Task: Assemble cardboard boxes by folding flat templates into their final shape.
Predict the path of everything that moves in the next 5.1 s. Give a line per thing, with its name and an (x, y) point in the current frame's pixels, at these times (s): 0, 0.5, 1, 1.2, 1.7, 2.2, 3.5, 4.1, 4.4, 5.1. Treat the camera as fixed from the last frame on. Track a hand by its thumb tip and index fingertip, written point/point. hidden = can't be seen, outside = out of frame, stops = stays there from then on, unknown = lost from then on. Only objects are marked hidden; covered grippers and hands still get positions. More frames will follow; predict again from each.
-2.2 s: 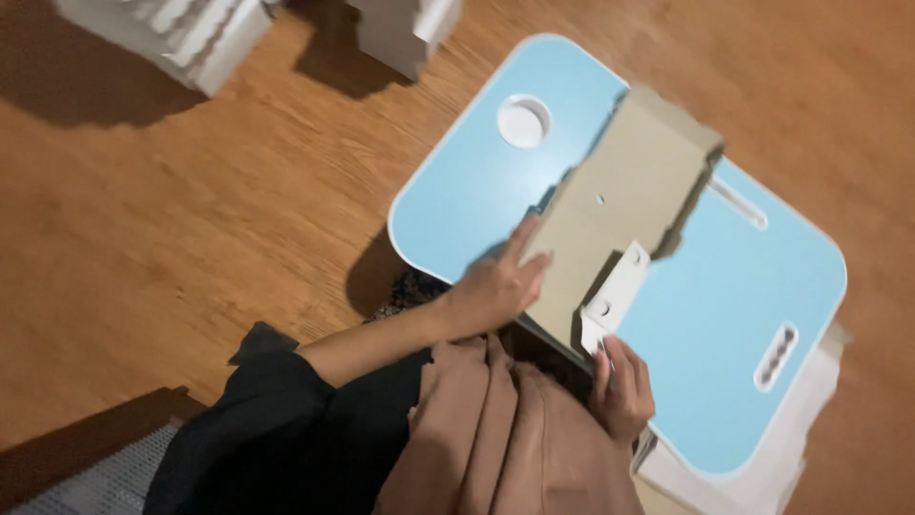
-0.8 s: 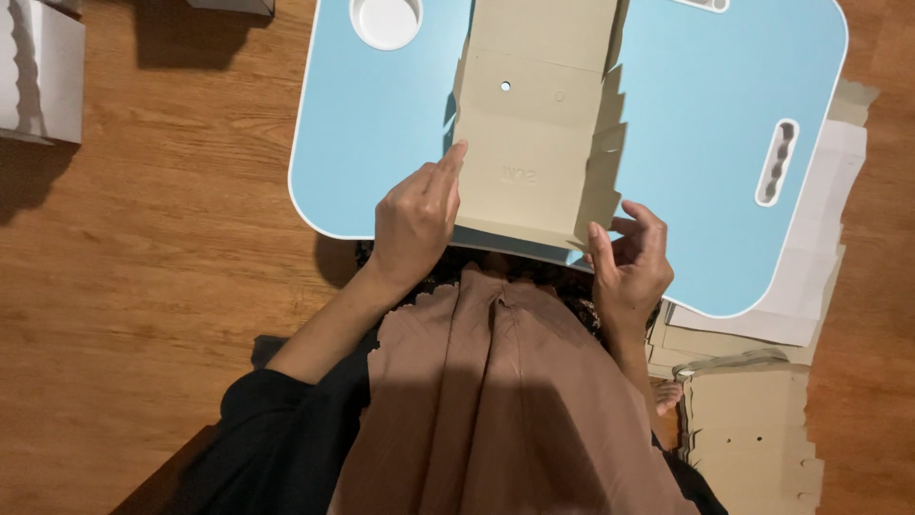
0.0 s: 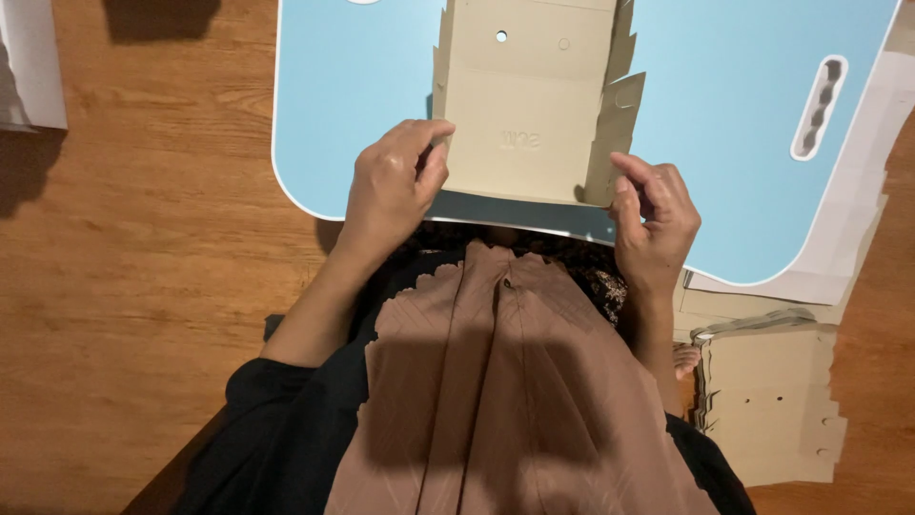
white and tan cardboard box template: (532, 89) (518, 80) (506, 78) (504, 78) (505, 79) (500, 76) (512, 81) (582, 88) (598, 89) (591, 90)
left hand: (441, 146)/(449, 128) (529, 180)/(544, 142) (566, 208)/(584, 134) (567, 204)/(587, 139) (552, 197)/(585, 133) (544, 185)/(553, 160) (403, 89)/(413, 50) (488, 179)/(479, 110) (514, 180)/(508, 117) (526, 182)/(506, 117)
right hand: (624, 176)/(618, 156) (598, 181)/(617, 141) (582, 177)/(595, 143) (576, 178)/(592, 144) (590, 181)/(605, 148) (587, 174)/(609, 144) (653, 167)/(654, 159) (527, 200)/(534, 173) (562, 196)/(562, 172) (540, 200)/(544, 174)

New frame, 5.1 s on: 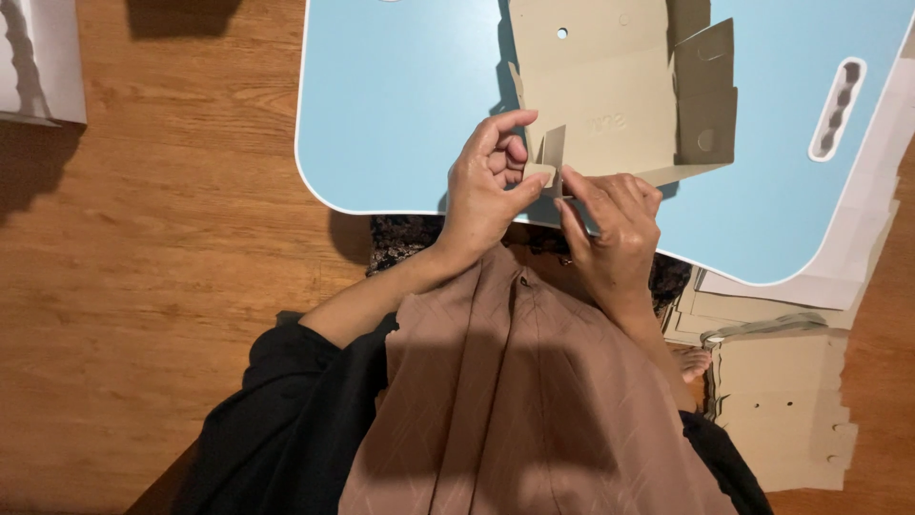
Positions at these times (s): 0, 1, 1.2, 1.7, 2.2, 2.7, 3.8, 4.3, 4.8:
white and tan cardboard box template: (612, 86) (611, 82) (607, 80) (613, 78) (587, 68) (534, 38) (531, 41) (530, 44) (538, 47)
left hand: (545, 177)/(527, 113) (523, 166)/(511, 111) (519, 165)/(515, 119) (582, 3)/(586, 12) (658, 17)/(657, 5) (593, 73)/(601, 78) (593, 75)/(606, 68) (600, 78)/(611, 70) (632, 88)/(616, 92)
right hand: (558, 195)/(564, 168) (544, 188)/(545, 178) (527, 187)/(525, 179) (758, 96)/(735, 90) (703, 84)/(694, 115) (654, 80)/(642, 103) (640, 85)/(631, 108) stops

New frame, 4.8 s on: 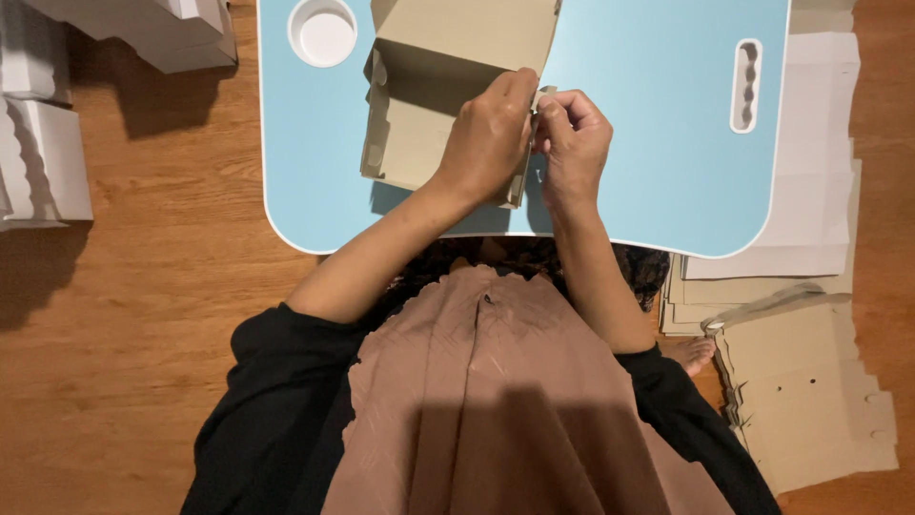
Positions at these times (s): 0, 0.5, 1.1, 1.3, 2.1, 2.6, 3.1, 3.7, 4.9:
white and tan cardboard box template: (452, 83) (456, 84) (482, 95) (479, 86) (493, 90) (475, 94) (486, 95) (495, 89) (502, 110)
left hand: (539, 101)/(525, 107) (524, 118)/(547, 99) (377, 108)/(379, 115) (404, 100)/(395, 113) (407, 116)/(381, 80) (385, 142)/(391, 112) (398, 151)/(409, 133) (414, 132)/(410, 135) (431, 136)/(429, 127)
right hand: (544, 100)/(539, 117) (535, 100)/(539, 88) (576, 82)/(576, 68) (472, 130)/(466, 111) (425, 93)/(398, 66) (409, 57)/(414, 70) (438, 55)/(425, 67) (436, 117)/(433, 107) (448, 151)/(438, 136)

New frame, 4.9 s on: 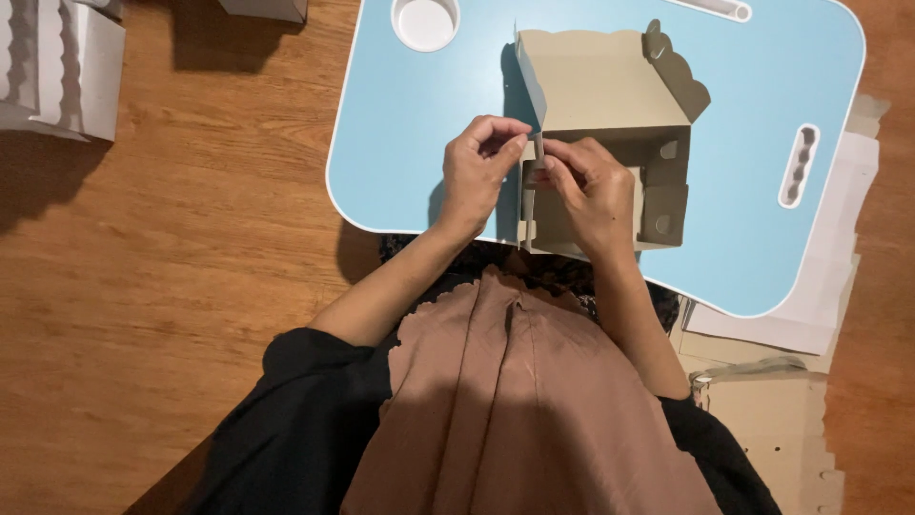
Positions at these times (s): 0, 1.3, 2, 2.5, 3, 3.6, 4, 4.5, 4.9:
white and tan cardboard box template: (608, 132) (603, 138) (536, 113) (517, 94) (519, 98) (521, 105) (523, 103) (521, 106) (508, 89)
left hand: (525, 140)/(526, 131) (547, 101)/(545, 75) (637, 165)/(636, 158) (623, 141)/(632, 136) (620, 152)/(626, 153) (615, 158)/(618, 170) (621, 160)/(625, 166) (613, 160)/(625, 156) (604, 158)/(627, 145)
right hand: (546, 158)/(539, 141) (687, 139)/(718, 99) (644, 160)/(671, 121) (643, 162)/(642, 152) (632, 157)/(634, 159) (627, 155)/(628, 175) (617, 168)/(622, 169) (620, 163)/(622, 162) (622, 163)/(619, 163)

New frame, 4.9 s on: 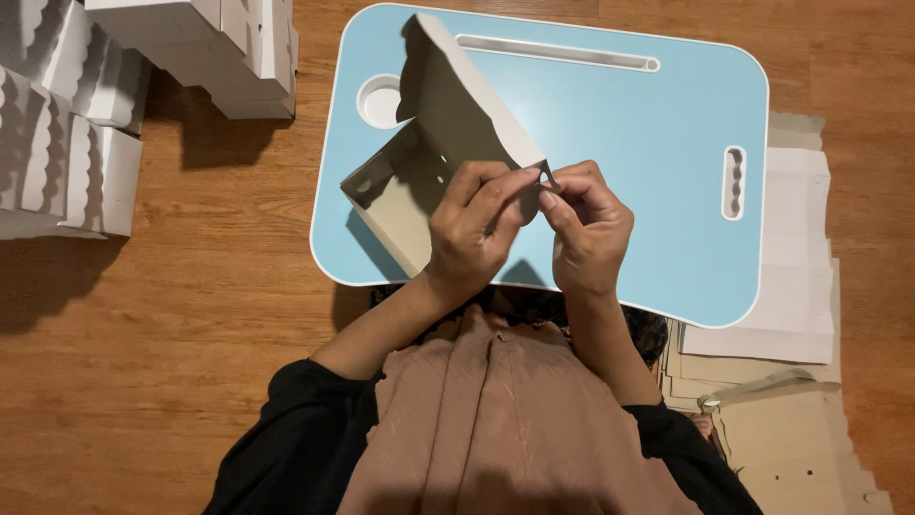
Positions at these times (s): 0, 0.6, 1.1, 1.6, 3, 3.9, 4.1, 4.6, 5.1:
left hand: (519, 188)/(532, 175) (529, 193)/(530, 195) (520, 187)/(511, 164) (515, 185)/(517, 183) (514, 185)/(511, 176) (510, 182)/(508, 173) (509, 182)/(510, 173) (513, 181)/(513, 173) (504, 182)/(501, 175)
right hand: (544, 192)/(544, 193) (535, 196)/(538, 195) (531, 189)/(537, 193) (526, 182)/(533, 191) (525, 186)/(531, 182) (515, 178)/(515, 173) (515, 177)/(513, 172) (521, 180)/(519, 176) (513, 182)/(516, 175)

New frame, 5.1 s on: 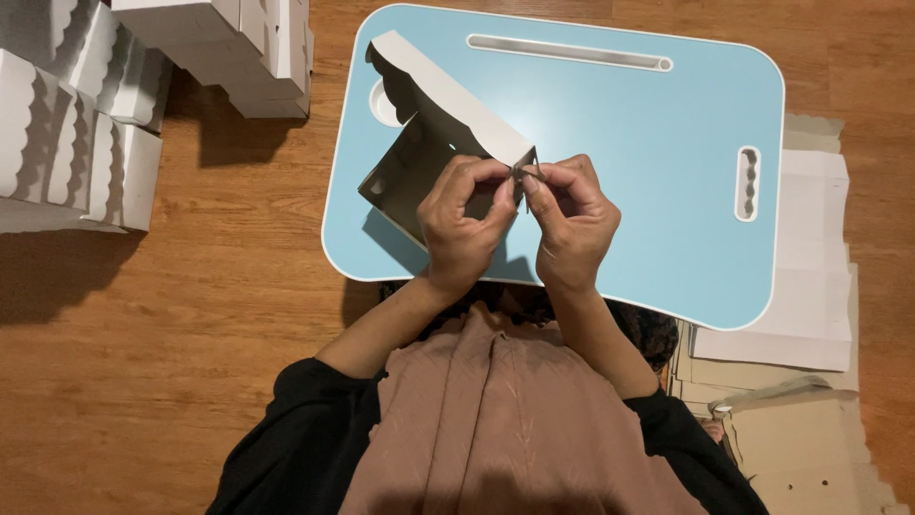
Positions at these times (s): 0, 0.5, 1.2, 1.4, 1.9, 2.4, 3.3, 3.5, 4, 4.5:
white and tan cardboard box template: (440, 140) (438, 137) (440, 143) (439, 140) (437, 141) (429, 140) (434, 119) (436, 116) (431, 117) (430, 119)
left hand: (512, 177)/(510, 170) (509, 173)/(510, 173) (515, 173)/(519, 173) (513, 171)/(517, 171) (512, 172)/(513, 168) (511, 170)/(511, 162) (489, 161)/(487, 158) stops
right hand: (522, 177)/(524, 171) (519, 178)/(523, 169) (524, 170)/(529, 164) (526, 173)/(527, 161) (527, 172)/(525, 164) (522, 171)/(524, 171) (505, 169)/(513, 168) (496, 168)/(502, 168) stops

